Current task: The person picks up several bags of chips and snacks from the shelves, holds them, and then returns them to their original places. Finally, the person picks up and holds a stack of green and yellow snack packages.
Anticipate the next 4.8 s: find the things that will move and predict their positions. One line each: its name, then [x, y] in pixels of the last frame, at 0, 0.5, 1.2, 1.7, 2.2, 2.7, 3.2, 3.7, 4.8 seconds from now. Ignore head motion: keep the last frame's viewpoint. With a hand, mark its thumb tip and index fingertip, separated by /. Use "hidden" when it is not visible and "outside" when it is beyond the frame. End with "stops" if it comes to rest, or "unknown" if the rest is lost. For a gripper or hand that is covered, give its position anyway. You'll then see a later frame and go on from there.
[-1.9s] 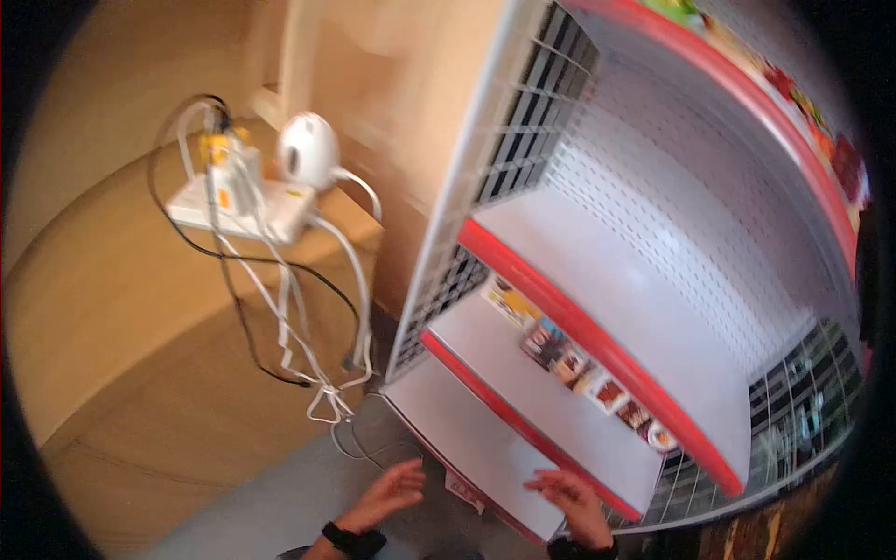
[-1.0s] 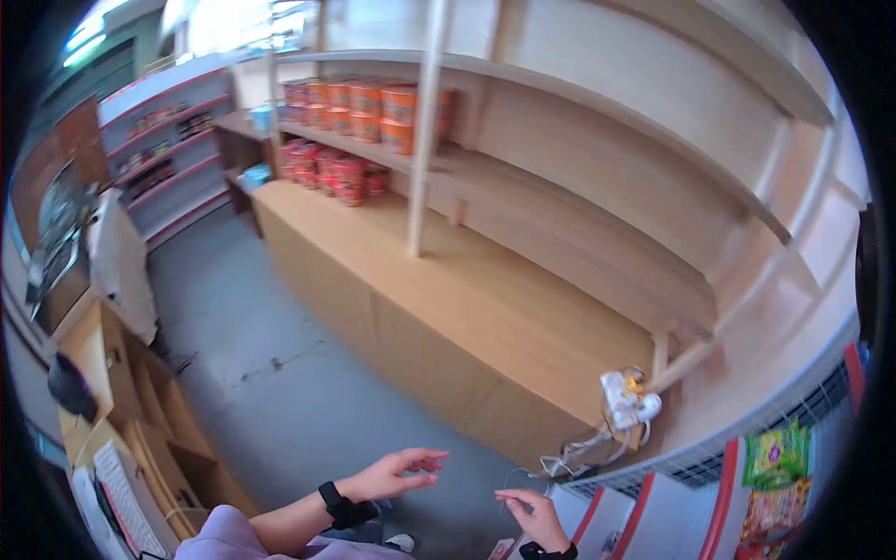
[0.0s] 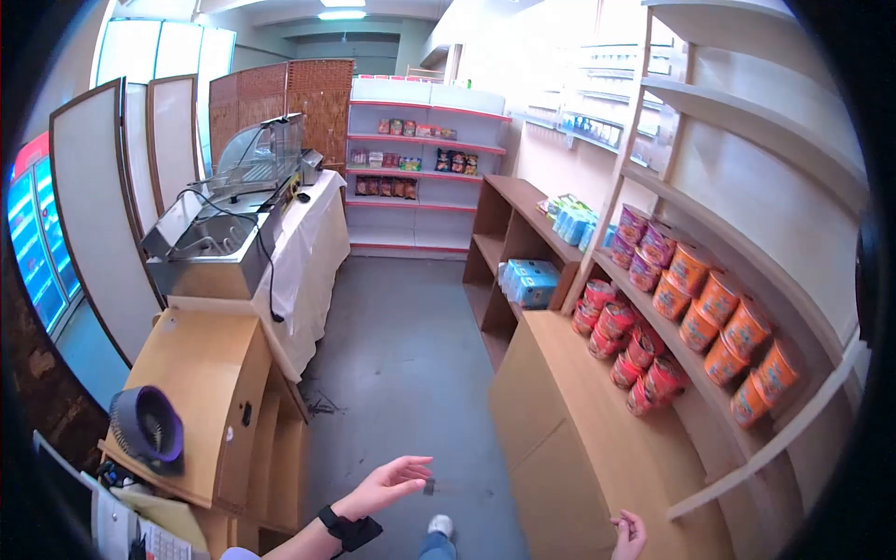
left hand: [423, 482]/[431, 460] [371, 301]/[369, 293] [380, 201]/[382, 199] [381, 177]/[381, 176] [406, 163]/[408, 163] [453, 164]/[452, 164] [448, 173]/[447, 174] [454, 169]/[454, 166] [458, 165]/[455, 165]
right hand: [623, 521]/[621, 513] [484, 263]/[481, 258] [467, 212]/[467, 211] [424, 168]/[423, 166] [442, 168]/[442, 168] [469, 169]/[471, 168] stops

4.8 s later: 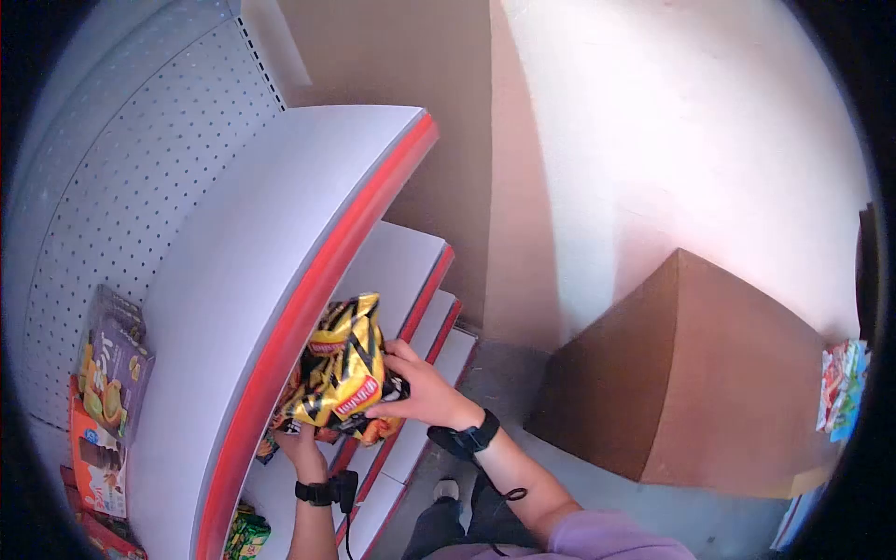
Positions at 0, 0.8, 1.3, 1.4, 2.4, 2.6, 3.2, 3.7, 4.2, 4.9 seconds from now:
yellow and black Lay's chip bags: [343, 364] outside hidden hidden hidden hidden hidden hidden hidden hidden
purple and black Lay's chip bags: [291, 416] [594, 551] hidden hidden hidden hidden hidden hidden hidden hidden
left hand: [307, 411]/[282, 402] [614, 557]/[626, 522] unknown
right hand: [368, 418]/[371, 362] outside unknown

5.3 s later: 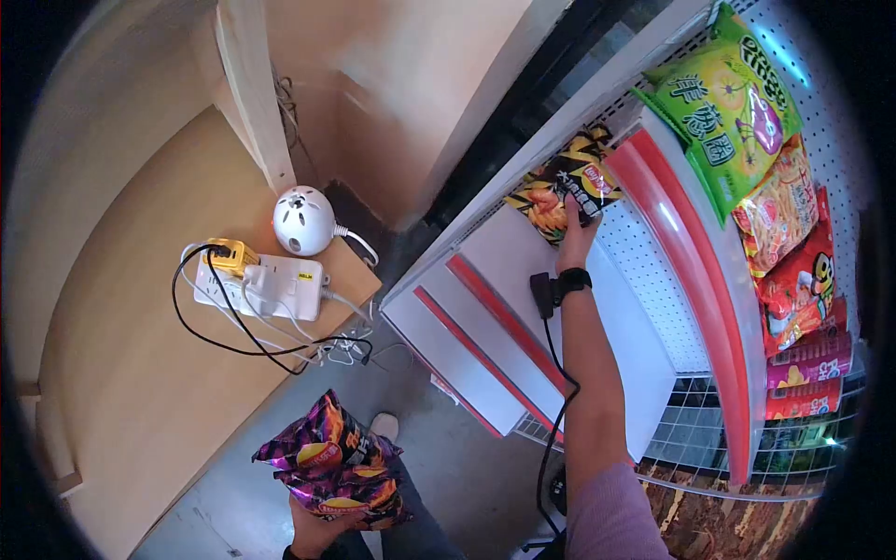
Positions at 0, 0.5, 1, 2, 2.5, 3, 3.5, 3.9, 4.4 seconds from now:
purple and black Lay's chip bags: [336, 466] [377, 415] [471, 415] [612, 248] [621, 258] [621, 258] hidden hidden hidden
left hand: [363, 504]/[336, 467] [397, 476]/[365, 412] [456, 483]/[445, 400] [437, 488]/[416, 433] [366, 532]/[335, 487] outside unknown
right hand: [570, 197]/[590, 196] [454, 468]/[479, 368] [463, 482]/[495, 395] [609, 263]/[618, 248] [646, 270]/[670, 270] outside unknown

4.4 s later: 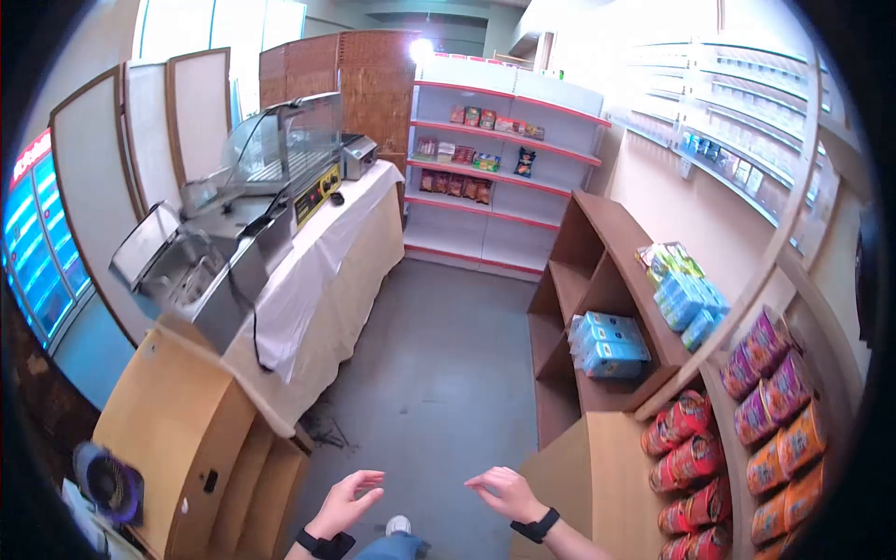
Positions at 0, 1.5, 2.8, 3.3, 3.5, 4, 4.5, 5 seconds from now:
blue and black Lay's chip bag: [525, 164] [525, 164] hidden [516, 164] [509, 162] [491, 161] [484, 160] [474, 172]
blue and black Lay's chip bag: hidden [515, 126] hidden hidden hidden hidden [519, 142] [495, 140]
left hand: [384, 493]/[384, 476] [483, 178]/[483, 180] [502, 159]/[501, 161] [512, 161]/[504, 161] [515, 162]/[502, 165] [501, 163]/[488, 165] [493, 161]/[481, 165] [488, 172]/[475, 179]
right hand: [478, 489]/[472, 485] [524, 184]/[522, 183] [523, 172]/[526, 172] [519, 164]/[515, 167] [515, 164]/[509, 166] [520, 161]/[520, 162] [526, 161]/[524, 164] [495, 168]/[488, 172]

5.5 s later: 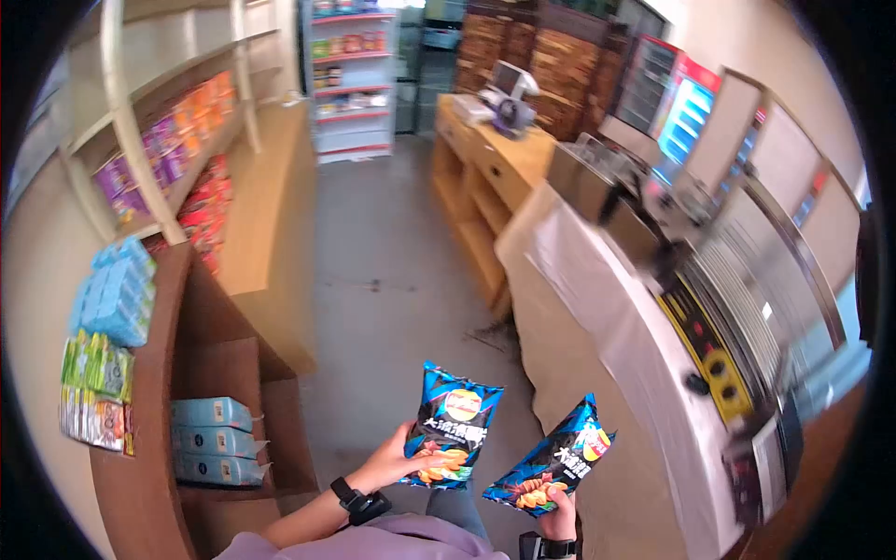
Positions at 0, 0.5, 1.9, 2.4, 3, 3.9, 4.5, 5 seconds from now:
blue and black Lay's chip bag: [451, 427] [417, 231] [353, 94] [337, 79] [335, 80] [332, 97] [336, 104] [339, 99]
blue and black Lay's chip bag: [557, 461] [483, 224] [368, 84] [361, 77] [353, 72] [347, 78] [346, 85] [342, 78]
left hand: [444, 456]/[426, 422] [422, 282]/[392, 274] [360, 111]/[345, 116] [340, 92]/[332, 97] [340, 87]/[332, 92] [335, 98]/[330, 103] stops
right hand: [550, 485]/[550, 464] [497, 267]/[492, 258] [374, 100]/[372, 105] [365, 89]/[365, 95] [358, 81]/[358, 85] [353, 78]/[351, 80] [349, 86]/[348, 87] [349, 86]/[350, 86]

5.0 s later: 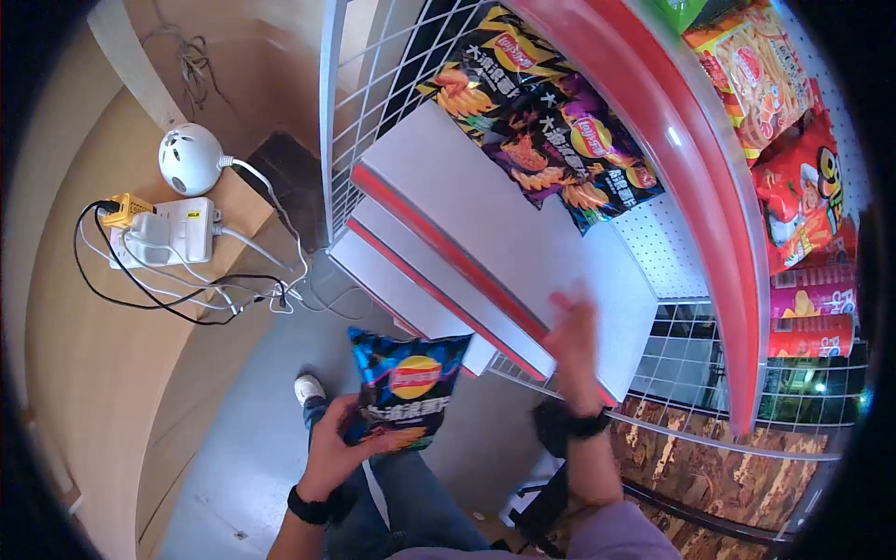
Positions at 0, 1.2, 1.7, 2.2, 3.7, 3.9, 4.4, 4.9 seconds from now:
purple and black Lay's chip bags: [560, 144] [560, 144] [560, 144] [546, 133] [555, 162] [555, 162] hidden hidden
blue and black Lay's chip bag: [406, 391] [602, 206] [590, 209] [590, 209] [590, 209] [590, 209] hidden hidden
left hand: [391, 441]/[360, 397] [362, 451]/[342, 405] [355, 450]/[342, 413] [340, 455]/[326, 421] outside/[295, 540] outside unknown
right hand: [562, 324]/[579, 287] [588, 210]/[601, 202] [597, 182]/[650, 157] [566, 99]/[587, 74] [526, 383]/[583, 342] [380, 500]/[382, 469] unknown

